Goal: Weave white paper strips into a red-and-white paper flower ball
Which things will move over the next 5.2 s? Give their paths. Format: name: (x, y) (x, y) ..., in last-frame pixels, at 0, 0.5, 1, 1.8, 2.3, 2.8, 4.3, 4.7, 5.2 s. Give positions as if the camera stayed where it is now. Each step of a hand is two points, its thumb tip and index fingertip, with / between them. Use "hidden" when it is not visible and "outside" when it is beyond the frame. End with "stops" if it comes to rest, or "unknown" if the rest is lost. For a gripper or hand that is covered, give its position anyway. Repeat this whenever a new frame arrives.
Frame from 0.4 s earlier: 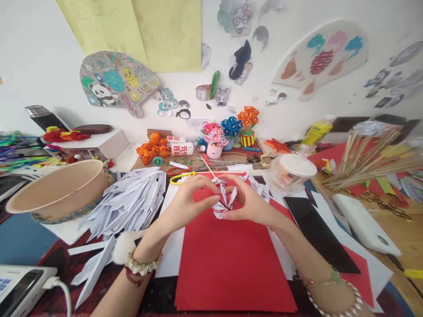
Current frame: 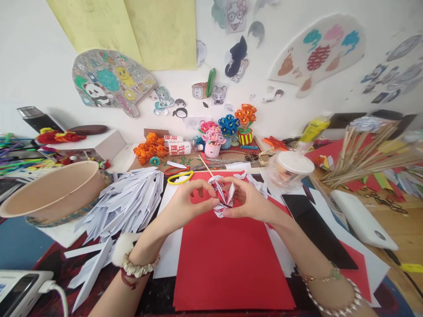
red-and-white woven paper flower ball: (224, 198) (224, 198) (223, 199) (223, 199) (222, 200) (225, 199) (231, 194) (233, 199) (230, 199)
left hand: (220, 200)/(215, 201) (224, 201)/(216, 202) (223, 203)/(215, 203) (223, 209)/(215, 202) (223, 208)/(215, 203) (219, 203)/(220, 205) (219, 195)/(222, 200) (216, 202)/(225, 206) (216, 203)/(224, 204)
right hand: (221, 217)/(215, 185) (220, 217)/(215, 183) (217, 218)/(214, 184) (216, 216)/(214, 185) (215, 218)/(213, 185) (219, 215)/(215, 184) (229, 212)/(222, 196) (227, 214)/(220, 200) (226, 198)/(219, 205)

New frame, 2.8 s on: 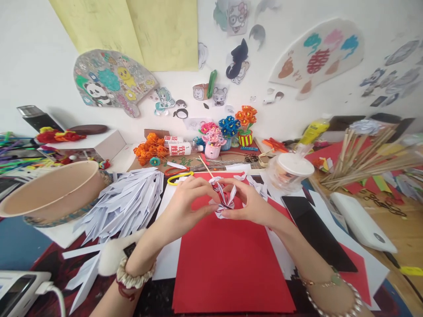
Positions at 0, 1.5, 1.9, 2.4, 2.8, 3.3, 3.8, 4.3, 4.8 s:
left hand: (219, 205)/(220, 206) (219, 197)/(222, 202) (216, 203)/(225, 208) (216, 205)/(224, 206) (225, 198)/(221, 199) (227, 200)/(218, 199) (226, 201)/(224, 202) (231, 210)/(224, 208) (228, 204)/(229, 207)
right hand: (219, 216)/(215, 185) (229, 214)/(223, 197) (227, 215)/(220, 201) (227, 199)/(219, 206) (228, 187)/(222, 206) (226, 188)/(221, 206) (230, 185)/(218, 198) (233, 188)/(215, 189) (230, 187)/(216, 189)

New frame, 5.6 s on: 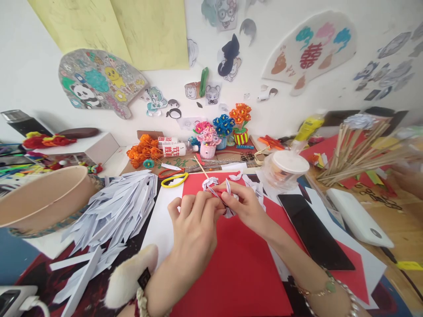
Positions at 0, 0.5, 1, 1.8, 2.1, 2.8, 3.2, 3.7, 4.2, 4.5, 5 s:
red-and-white woven paper flower ball: (225, 202) (225, 203) (221, 206) (221, 204) (219, 204) (220, 199) (211, 211) (208, 213) stops
left hand: (215, 204)/(220, 211) (217, 201)/(215, 205) (212, 195)/(206, 198) (225, 211)/(219, 200) (214, 198)/(211, 199) (212, 204)/(217, 202) (213, 235)/(217, 233) (211, 241)/(211, 243) (211, 247)/(214, 243) (208, 242)/(212, 238) (206, 236)/(212, 232)
right hand: (219, 193)/(208, 195) (220, 192)/(207, 197) (220, 191)/(204, 194) (218, 191)/(209, 184) (219, 191)/(208, 184) (206, 213)/(208, 196) (221, 223)/(219, 222) (218, 234)/(218, 238) (220, 237)/(215, 237) (219, 233)/(216, 236) (221, 223)/(216, 224)

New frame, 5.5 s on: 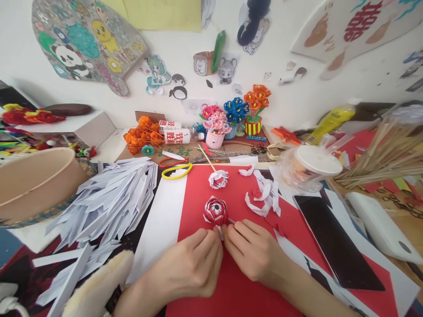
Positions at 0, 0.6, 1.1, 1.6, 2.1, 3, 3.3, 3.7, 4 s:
red-and-white woven paper flower ball: (215, 212) (215, 213) (216, 208) (218, 212) (232, 225) (228, 232) (228, 231) (231, 236) (233, 239)
left hand: (220, 249)/(218, 246) (221, 247)/(216, 256) (215, 228)/(218, 227) (214, 221)/(220, 228) (224, 216)/(222, 225) (228, 224)/(217, 235) (230, 224)/(219, 237) (229, 223)/(223, 234) (231, 225)/(223, 234)
right hand: (226, 237)/(226, 241) (231, 243)/(227, 248) (235, 221)/(224, 226) (237, 218)/(229, 232) (218, 242)/(221, 194) (218, 252)/(218, 194) (217, 250)/(219, 194) (216, 251)/(216, 230) (219, 259)/(221, 238)

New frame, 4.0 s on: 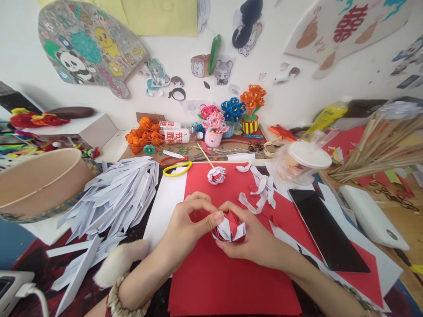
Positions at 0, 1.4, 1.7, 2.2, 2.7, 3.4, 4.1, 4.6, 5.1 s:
red-and-white woven paper flower ball: (229, 227) (230, 220) (233, 213) (231, 215) (232, 223) (232, 221) (223, 217) (220, 214) (219, 213)
left hand: (227, 214)/(220, 224) (225, 219)/(230, 229) (232, 230)/(228, 220) (231, 227)/(222, 228) (224, 220)/(221, 230) (231, 224)/(225, 227) (236, 234)/(229, 202) (227, 228)/(221, 205) (223, 223)/(220, 200)
right hand: (217, 246)/(218, 227) (228, 224)/(217, 191) (234, 204)/(218, 187) (238, 213)/(222, 213) (227, 228)/(225, 228) (233, 217)/(226, 227) (238, 219)/(220, 204) (232, 219)/(222, 190) (233, 209)/(219, 188)

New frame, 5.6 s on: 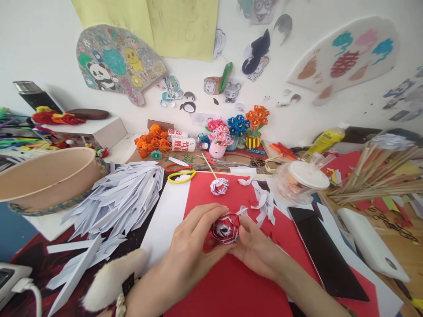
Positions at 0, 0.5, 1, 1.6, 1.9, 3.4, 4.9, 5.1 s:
red-and-white woven paper flower ball: (225, 229) (235, 231) (239, 232) (241, 231) (236, 236) (234, 230) (187, 198) (182, 194)
left hand: (230, 239)/(228, 214) (225, 244)/(237, 221) (228, 248)/(238, 226) (235, 250)/(240, 224) (235, 250)/(239, 221) (233, 237)/(234, 219) (191, 200)/(189, 189) (188, 195)/(183, 188)
right hand: (239, 228)/(217, 224) (220, 243)/(217, 207) (218, 242)/(217, 215) (221, 240)/(218, 214) (234, 224)/(218, 202) (219, 232)/(215, 206) (224, 186)/(211, 183) (224, 189)/(202, 183)

